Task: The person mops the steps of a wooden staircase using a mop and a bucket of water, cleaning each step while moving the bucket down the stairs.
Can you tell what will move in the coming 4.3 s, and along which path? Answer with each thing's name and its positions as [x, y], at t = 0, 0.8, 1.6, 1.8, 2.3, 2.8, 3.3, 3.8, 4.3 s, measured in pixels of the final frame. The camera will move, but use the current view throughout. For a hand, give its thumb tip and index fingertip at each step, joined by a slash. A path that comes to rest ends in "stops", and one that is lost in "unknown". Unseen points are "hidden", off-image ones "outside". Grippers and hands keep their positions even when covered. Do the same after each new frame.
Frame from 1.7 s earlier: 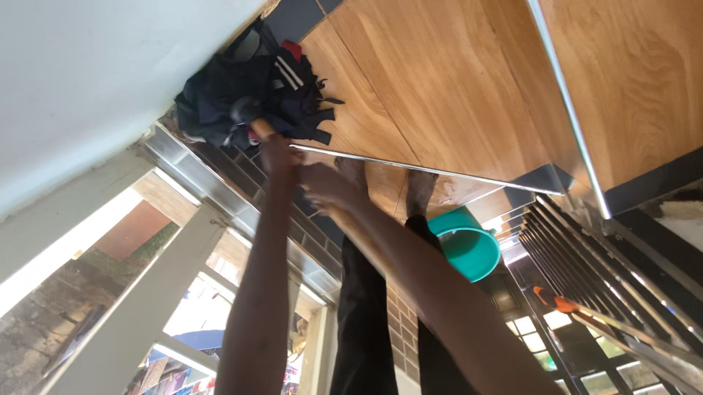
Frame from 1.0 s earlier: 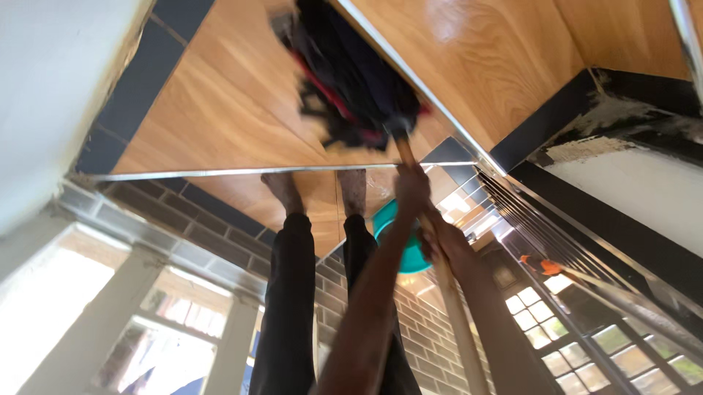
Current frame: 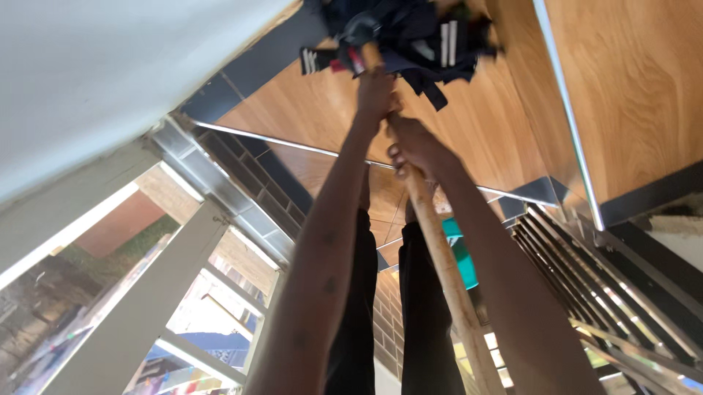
wooden-handled mop with dark rag head: [366, 42] [358, 115] [548, 223] [520, 215] [339, 170] [305, 199] [358, 204] [407, 218] [341, 205]
left hand: [399, 94]/[392, 78] [372, 132]/[374, 136] [551, 265]/[529, 243] [534, 246]/[514, 240] [358, 175]/[367, 181] [325, 206]/[331, 208] [374, 209]/[372, 209] [432, 238]/[435, 241] [366, 222]/[369, 220]
right hand: [393, 120]/[392, 140] [404, 176]/[404, 195] [570, 298]/[557, 310] [549, 282]/[540, 298] [381, 217]/[388, 234] [342, 238]/[354, 250] [390, 248]/[391, 262] [433, 262]/[433, 282] [358, 249]/[359, 253]

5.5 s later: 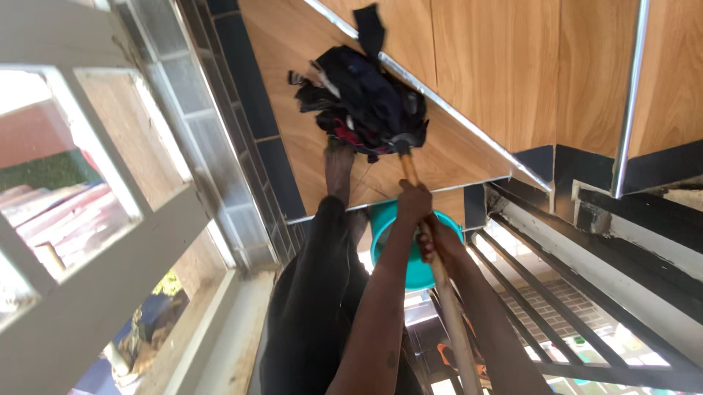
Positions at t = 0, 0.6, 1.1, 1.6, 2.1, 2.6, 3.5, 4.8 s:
wooden-handled mop with dark rag head: [403, 149] [350, 107] [268, 14] [267, 28] [312, 74] [445, 166] [334, 129] [305, 176]
left hand: [426, 192]/[417, 186] [375, 151]/[370, 149] [294, 40]/[306, 58] [291, 57]/[296, 68] [330, 97]/[339, 109] [472, 202]/[469, 196] [356, 154]/[367, 164] [329, 203]/[337, 208]
right hand: [430, 211]/[424, 230] [367, 170]/[369, 178] [294, 78]/[303, 100] [300, 89]/[313, 105] [343, 133]/[354, 137] [489, 222]/[485, 225] [362, 193]/[369, 174] [334, 234]/[345, 234]

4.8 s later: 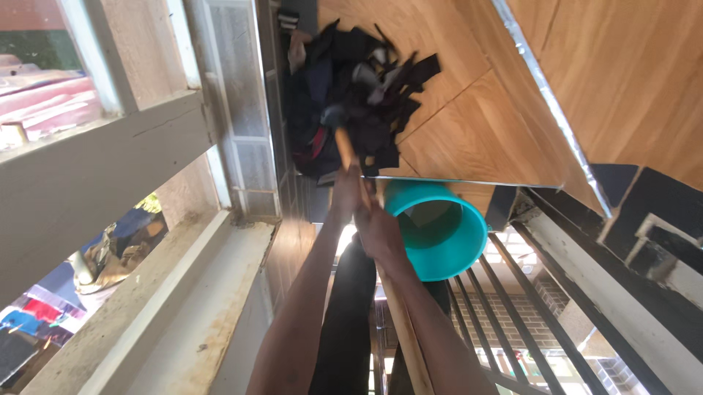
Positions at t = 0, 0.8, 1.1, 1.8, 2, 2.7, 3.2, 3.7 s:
wooden-handled mop with dark rag head: [337, 124] outside outside [527, 195] [536, 207] [338, 25] [336, 193] outside
left hand: [356, 165]/[361, 174] outside [377, 0]/[375, 5] [525, 245]/[519, 236] [537, 241]/[525, 242] [353, 59]/[365, 86] [356, 205]/[356, 217] [345, 2]/[356, 28]
right hand: [357, 204]/[367, 206] outside/[351, 9] [379, 37]/[374, 68] [550, 270]/[533, 280] [554, 277]/[544, 287] [360, 109]/[357, 133] [367, 249]/[365, 266] [352, 61]/[350, 91]

